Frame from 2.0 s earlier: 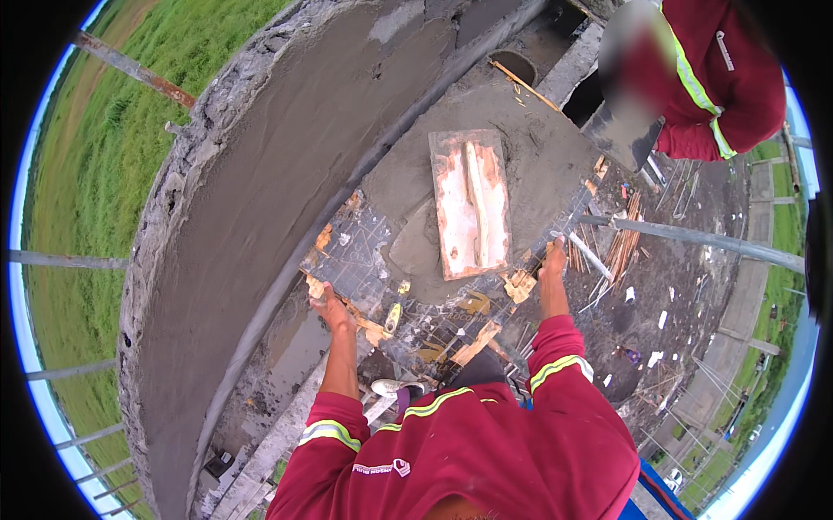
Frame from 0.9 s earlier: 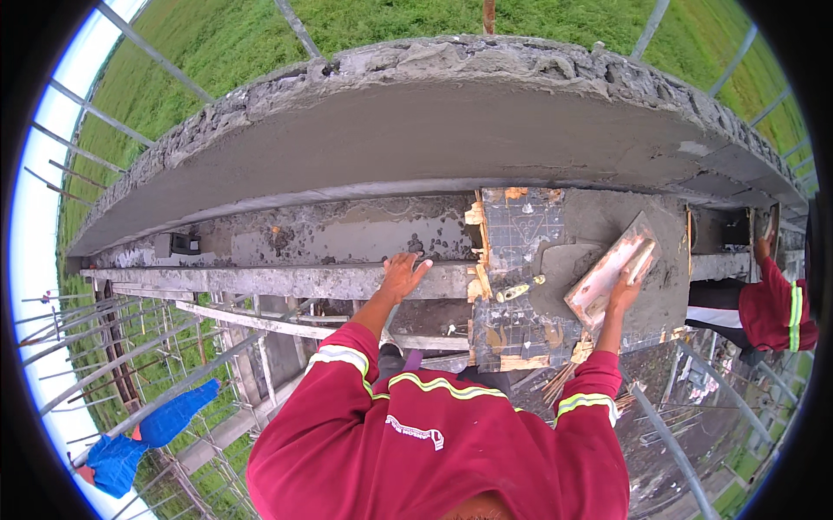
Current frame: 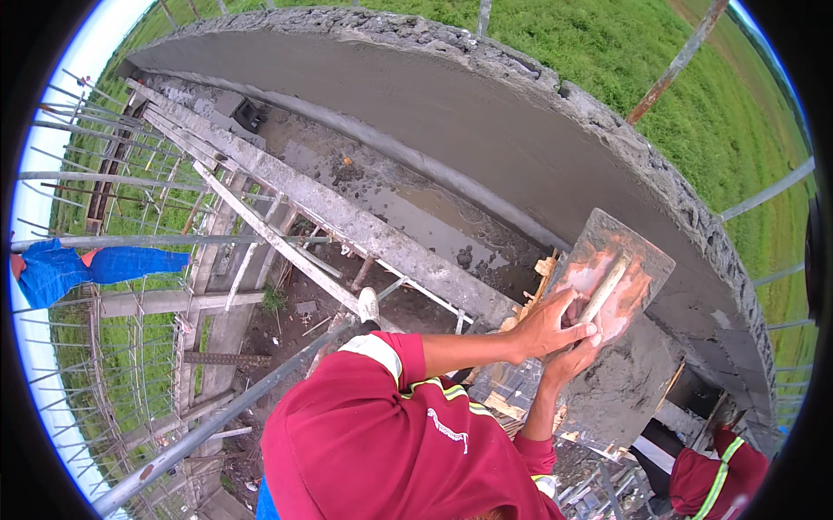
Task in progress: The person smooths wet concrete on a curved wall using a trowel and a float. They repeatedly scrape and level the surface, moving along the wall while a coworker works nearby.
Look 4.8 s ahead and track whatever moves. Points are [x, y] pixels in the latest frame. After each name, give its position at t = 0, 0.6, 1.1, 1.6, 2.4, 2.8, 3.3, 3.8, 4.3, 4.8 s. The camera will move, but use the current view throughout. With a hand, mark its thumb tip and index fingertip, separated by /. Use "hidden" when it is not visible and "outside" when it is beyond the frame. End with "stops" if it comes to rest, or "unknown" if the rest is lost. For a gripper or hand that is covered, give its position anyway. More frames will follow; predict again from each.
wooden plastering float: [605, 282] [420, 172] [424, 99] [392, 110] [427, 135] [327, 79] [354, 101] [304, 83] [358, 70] [308, 88]
left hand: [587, 329]/[581, 302] [411, 175]/[417, 183] [431, 108]/[426, 109] [397, 114]/[402, 117] [434, 136]/[435, 137] [319, 79]/[324, 82] [352, 110]/[362, 114] [290, 83]/[299, 87] [364, 79]/[348, 70] [293, 86]/[300, 91]
right hand: [594, 331]/[596, 309] [562, 59]/[574, 67] [564, 65]/[576, 91] [573, 67]/[590, 89] [591, 71]/[599, 87] [604, 75]/[607, 94] [607, 81]/[613, 99] [619, 89]/[622, 108] [614, 84]/[617, 101] [623, 96]/[626, 103]

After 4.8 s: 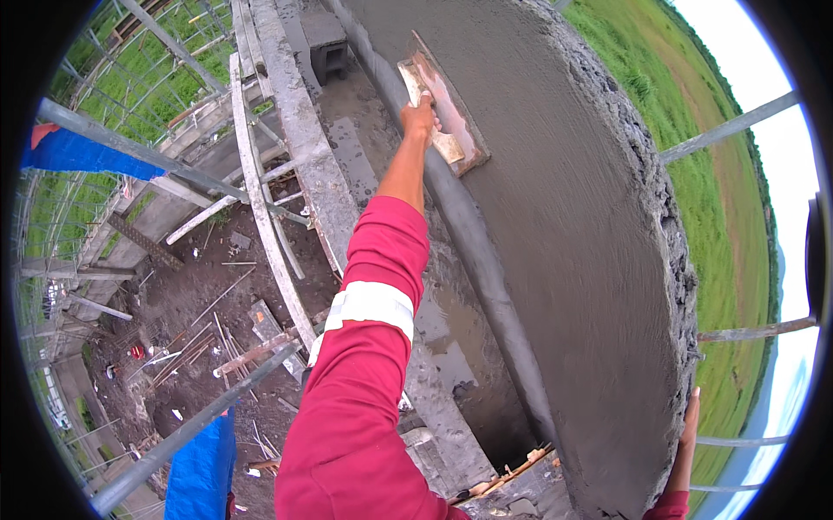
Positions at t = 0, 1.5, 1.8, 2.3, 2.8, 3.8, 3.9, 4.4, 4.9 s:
wooden plastering float: [444, 107] [345, 223] [343, 222] [344, 222] [342, 215] [306, 141] stops
left hand: [431, 89]/[432, 101] [351, 217]/[338, 207] [349, 215]/[335, 207] [348, 217]/[336, 206] [344, 207]/[332, 195] [310, 135]/[303, 132] stops
right hand: [691, 391]/[685, 384] [696, 373]/[683, 366] [699, 372]/[685, 367] [730, 305]/[711, 289] [673, 182]/[666, 189] [679, 227]/[668, 243] [677, 226]/[666, 245] [672, 229]/[669, 241] [651, 124]/[649, 127]

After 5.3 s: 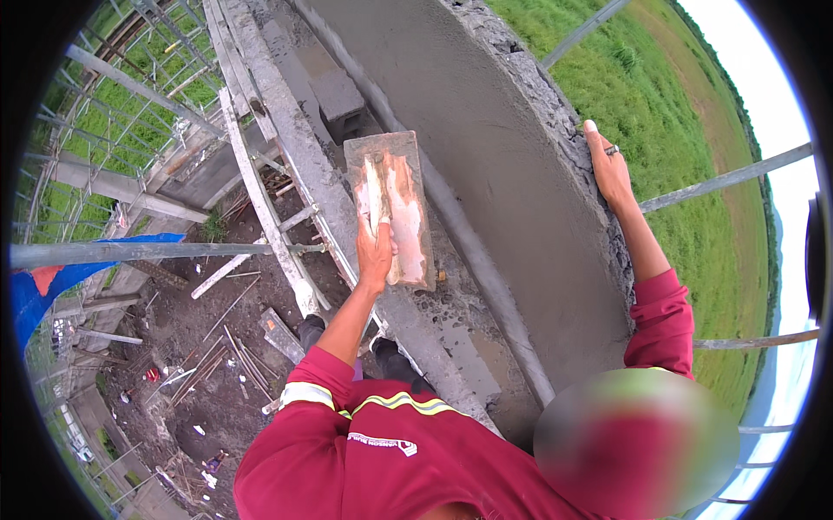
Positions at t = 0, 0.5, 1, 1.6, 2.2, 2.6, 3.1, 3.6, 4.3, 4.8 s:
wooden plastering float: [391, 211] [520, 175] [448, 120] [542, 218] [461, 156] [524, 242] [424, 119] [442, 61] [395, 27] [430, 54]
left hand: [385, 221]/[381, 213] [511, 198]/[497, 174] [441, 119]/[440, 124] [531, 238]/[520, 215] [453, 155]/[455, 161] [517, 254]/[509, 239] [405, 111]/[411, 118] [430, 57]/[433, 66] [377, 16]/[381, 27] [409, 54]/[410, 64]
right hand: [590, 124]/[589, 134] [610, 131]/[614, 147] [613, 132]/[613, 149] [614, 129]/[610, 144] [614, 126]/[620, 141] [616, 127]/[626, 141] [621, 137]/[614, 150] [622, 148]/[612, 158] [627, 155]/[611, 163] [628, 166]/[614, 170]

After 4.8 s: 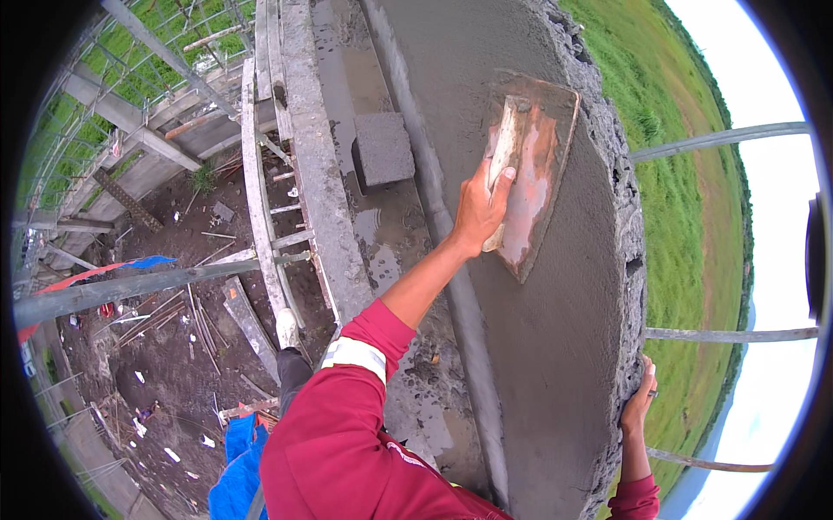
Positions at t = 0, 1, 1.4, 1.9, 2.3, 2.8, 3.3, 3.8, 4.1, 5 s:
wooden plastering float: [527, 172] [456, 119] [509, 154] [473, 206] [516, 336] [495, 272] [525, 351] [561, 339] [482, 248] [494, 403]
left hand: [505, 164]/[497, 168] [445, 106]/[445, 116] [496, 146]/[488, 152] [460, 190]/[461, 197] [512, 338]/[510, 342] [489, 268]/[486, 270] [520, 358]/[517, 353] [544, 350]/[538, 324] [472, 237]/[471, 240] [485, 423]/[479, 410]
right hand: [653, 368]/[639, 355] [649, 370]/[638, 357] [650, 369]/[638, 356] [649, 363]/[638, 350] [651, 356]/[639, 345] [661, 351]/[646, 341] [659, 347]/[645, 337] [656, 346]/[642, 334] [650, 344]/[638, 330] [641, 339]/[626, 324]

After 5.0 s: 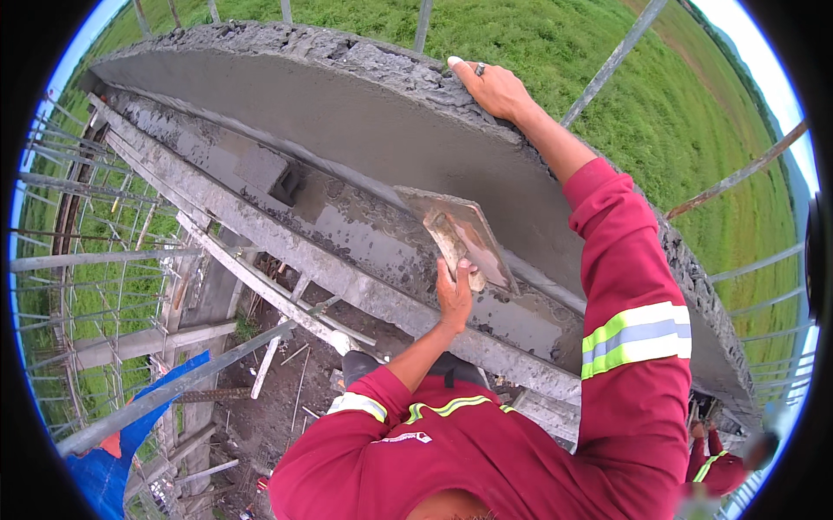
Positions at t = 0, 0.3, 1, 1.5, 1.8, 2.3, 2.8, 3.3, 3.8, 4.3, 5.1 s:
wooden plastering float: [458, 239] [374, 217] [474, 281] [427, 226] [448, 211] [565, 248] [594, 282] [636, 272] [588, 286] [638, 280] [606, 249]
left hand: [464, 261]/[459, 257] [387, 249]/[370, 234] [481, 186]/[480, 165] [419, 41]/[385, 57] [419, 35]/[391, 48] [404, 25]/[393, 24] [397, 21]/[390, 23] [392, 17]/[390, 16] [388, 17]/[384, 21] stops
right hand: [449, 65]/[462, 77] [474, 136]/[489, 121] [483, 284]/[463, 279] [430, 227]/[414, 224] [450, 211]/[432, 206] [568, 254]/[542, 247] [600, 294]/[589, 289] [631, 284]/[621, 282] [592, 297]/[585, 293] [642, 291]/[632, 288] [596, 264]/[585, 263]

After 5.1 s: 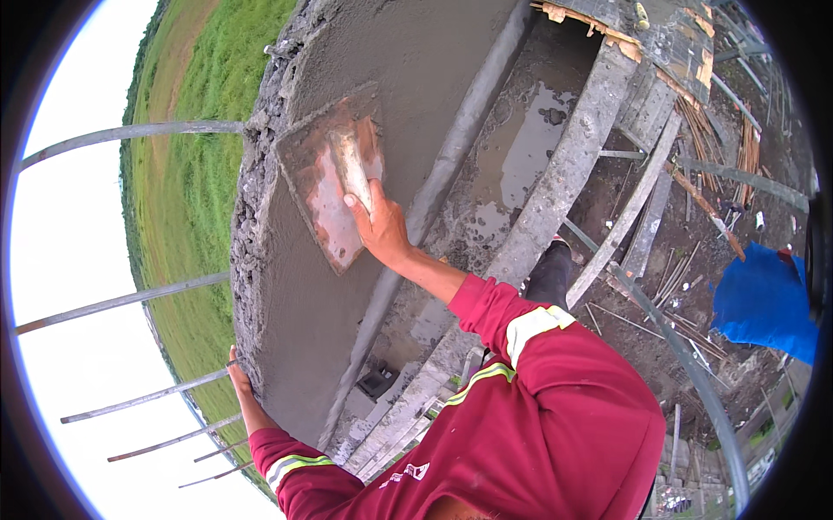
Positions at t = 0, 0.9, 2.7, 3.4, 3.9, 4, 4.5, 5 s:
wooden plastering float: [336, 175] [466, 21] outside [435, 139] [354, 253] [324, 237] [446, 60] [378, 181]
right hand: [352, 192]/[367, 187] outside/[483, 1] outside [446, 132]/[446, 137] [354, 267]/[362, 261] [338, 262]/[348, 255] [458, 42]/[458, 50] [382, 184]/[389, 183]

